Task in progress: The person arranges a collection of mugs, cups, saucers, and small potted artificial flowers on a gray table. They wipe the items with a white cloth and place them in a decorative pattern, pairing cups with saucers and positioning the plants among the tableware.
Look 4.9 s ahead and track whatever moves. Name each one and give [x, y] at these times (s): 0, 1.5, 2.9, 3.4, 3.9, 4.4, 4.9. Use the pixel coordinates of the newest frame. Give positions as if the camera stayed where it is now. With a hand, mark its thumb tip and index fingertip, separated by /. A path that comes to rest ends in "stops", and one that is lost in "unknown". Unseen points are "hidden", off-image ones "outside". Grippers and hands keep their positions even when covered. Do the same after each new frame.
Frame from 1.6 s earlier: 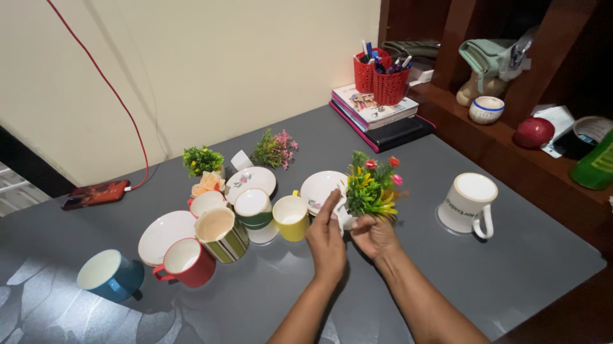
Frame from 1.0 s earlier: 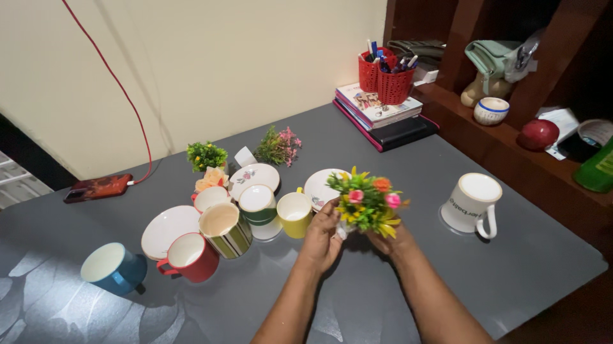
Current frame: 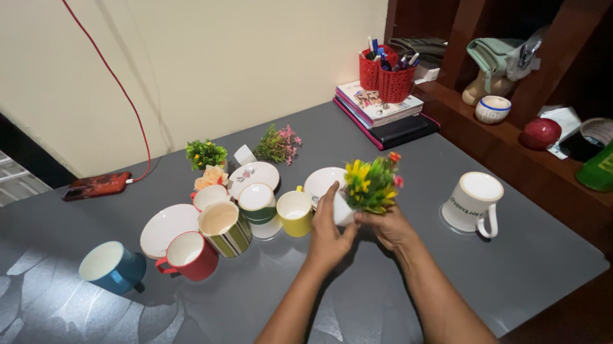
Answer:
artificial flower bunch with yellow leaves and pink and orange blooms: [372, 184] [369, 185] [385, 175] [381, 178] [369, 167] [392, 172] [391, 176]
small white square flower pot: [345, 210] [357, 217] [363, 196] [376, 201] [361, 209] [370, 208] [370, 214]
white wiping cloth: [338, 203] [346, 229] [347, 219] [345, 217] [342, 209] [334, 205] [338, 211]
left hand: [354, 221]/[334, 182] [341, 210]/[351, 217] [341, 216]/[343, 203] [339, 217]/[336, 212] [345, 215]/[343, 205] [342, 208]/[335, 194] [325, 210]/[323, 201]
right hand: [357, 217]/[356, 190] [354, 219]/[356, 197] [358, 206]/[367, 189] [368, 207]/[384, 194] [361, 210]/[360, 192] [378, 215]/[361, 188] [384, 222]/[366, 192]

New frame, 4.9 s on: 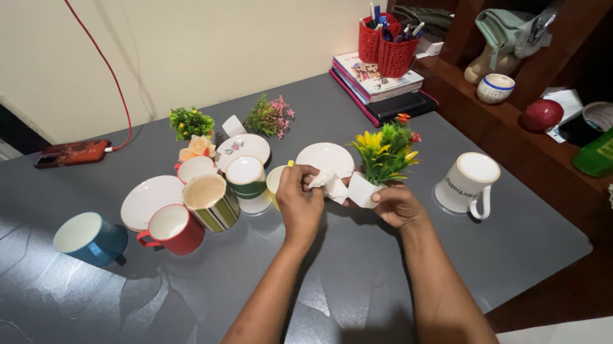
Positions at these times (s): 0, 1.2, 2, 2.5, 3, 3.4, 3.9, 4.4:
artificial flower bunch with yellow leaves and pink and orange blooms: [387, 151] [390, 150] [385, 151] [351, 141] [364, 138] [371, 141] [374, 142] [381, 146]
small white square flower pot: [363, 190] [367, 183] [363, 184] [345, 180] [354, 175] [350, 176] [351, 175] [364, 184]
white wiping cloth: [329, 185] [362, 176] [358, 176] [329, 176] [348, 170] [343, 169] [337, 171] [359, 181]
left hand: [316, 185]/[315, 175] [353, 201]/[364, 173] [344, 202]/[357, 172] [350, 188]/[330, 166] [343, 192]/[347, 163] [345, 185]/[335, 159] [341, 182]/[333, 161] [352, 201]/[366, 181]
right hand: [377, 198]/[360, 167] [371, 181]/[366, 161] [367, 180]/[364, 161] [358, 176]/[358, 160] [368, 164]/[351, 162] [364, 173]/[347, 169] [366, 174]/[350, 163] [378, 164]/[349, 162]

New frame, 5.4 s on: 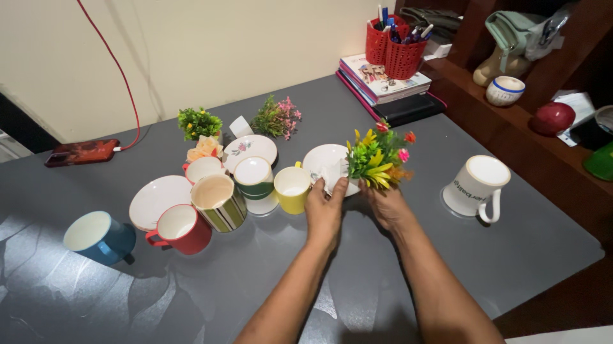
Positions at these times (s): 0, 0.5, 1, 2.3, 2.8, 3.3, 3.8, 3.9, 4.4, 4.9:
artificial flower bunch with yellow leaves and pink and orange blooms: [379, 157] [393, 156] [387, 155] [394, 152] [373, 153] [381, 152] [391, 152] [390, 151] [404, 147] [392, 150]
small white square flower pot: [351, 185] [361, 189] [359, 188] [356, 215] stops
white wiping cloth: [333, 178] [350, 186] [344, 181] [331, 198] [335, 194] [335, 195] [327, 191] [327, 192] [335, 195] [338, 209]
left hand: [345, 179]/[339, 179] [348, 186]/[359, 175] [347, 188]/[347, 170] [326, 207]/[327, 200] [352, 189]/[352, 187] [346, 191]/[347, 185] [343, 187]/[339, 182] [343, 187]/[340, 183] [364, 211]/[346, 187] [356, 227]/[348, 194]
right hand: [362, 180]/[363, 168] [389, 182]/[373, 156] [375, 177]/[380, 156] [376, 166]/[367, 166] [362, 174]/[357, 168] [366, 170]/[360, 168] [368, 170]/[362, 164] [367, 170]/[361, 164] [380, 164]/[377, 156] [374, 175]/[375, 163]

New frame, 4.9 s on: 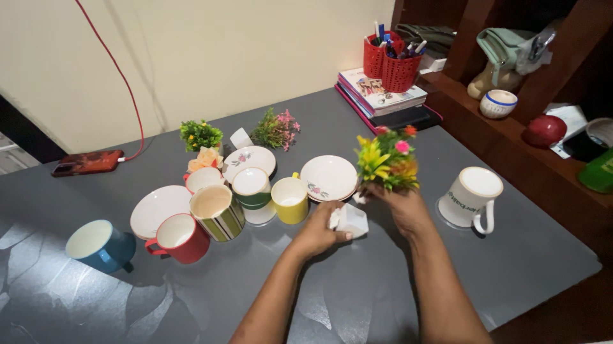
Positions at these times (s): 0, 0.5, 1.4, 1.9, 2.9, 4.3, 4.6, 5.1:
artificial flower bunch with yellow leaves and pink and orange blooms: [387, 161] [353, 187] [338, 215] [339, 206] [355, 193] [394, 167] [376, 172] [351, 184]
small white square flower pot: [353, 222] [345, 227] [349, 230] [351, 232] [355, 225] [345, 200] [343, 201] [328, 214]
white wiping cloth: [335, 219] [322, 223] hidden hidden [328, 208] [327, 205] [325, 207] [318, 211]
left hand: [353, 237]/[345, 204] [336, 247]/[332, 204] [341, 229]/[340, 209] [345, 229]/[339, 196] [360, 219]/[338, 176] [348, 219]/[338, 190] [347, 218]/[336, 192] [335, 219]/[332, 194]
right hand: [370, 185]/[371, 173] [354, 213]/[350, 199] [352, 228]/[351, 216] [343, 224]/[345, 205] [352, 219]/[350, 196] [370, 188]/[372, 179] [367, 197]/[366, 183] [356, 201]/[354, 190]

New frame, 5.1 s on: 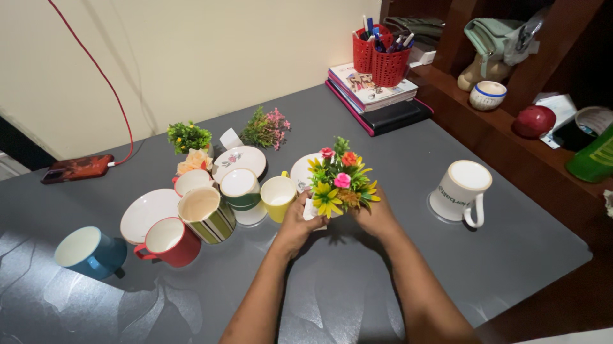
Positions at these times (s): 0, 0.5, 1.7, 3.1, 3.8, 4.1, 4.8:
artificial flower bunch with yellow leaves and pink and orange blooms: [342, 182] [349, 172] [353, 175] [359, 181] [363, 180] [358, 187] [355, 190]
small white square flower pot: [320, 212] [336, 218] [346, 219] stops
white wiping cloth: [309, 209] hidden [330, 221] hidden hidden hidden hidden
left hand: [326, 217]/[323, 192] [329, 250]/[326, 198] [350, 230]/[333, 192] [347, 227]/[341, 209] [347, 229]/[346, 213] [348, 229]/[345, 211] [350, 231]/[338, 207]
right hand: [347, 198]/[345, 187] [344, 200]/[345, 190] [348, 201]/[347, 191] [354, 202]/[351, 189] [359, 205]/[357, 189] [357, 206]/[354, 192] [356, 209]/[353, 194]

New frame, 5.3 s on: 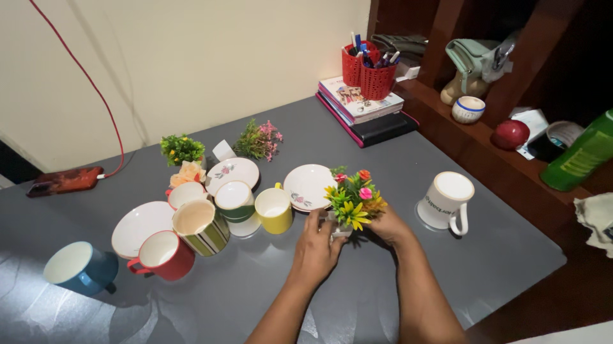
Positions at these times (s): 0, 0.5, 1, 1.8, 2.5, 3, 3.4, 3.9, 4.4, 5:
artificial flower bunch with yellow leaves and pink and orange blooms: [355, 200] [358, 198] [362, 196] [352, 202] [341, 209] [338, 213] [337, 216] [363, 195] [384, 201] [361, 188]
left hand: [343, 239]/[334, 222] [343, 238]/[335, 222] [343, 237]/[334, 223] [340, 237]/[332, 221] [334, 235]/[333, 219] [337, 232]/[334, 218] [337, 231]/[336, 222] [336, 226]/[322, 204] [329, 213]/[351, 216] [337, 213]/[342, 203]
right hand: [354, 216]/[351, 205] [355, 216]/[352, 203] [359, 215]/[357, 204] [351, 212]/[349, 200] [338, 213]/[336, 198] [338, 219]/[339, 209] [337, 223]/[335, 214] [361, 216]/[358, 210] [364, 204]/[352, 202] [349, 212]/[345, 201]

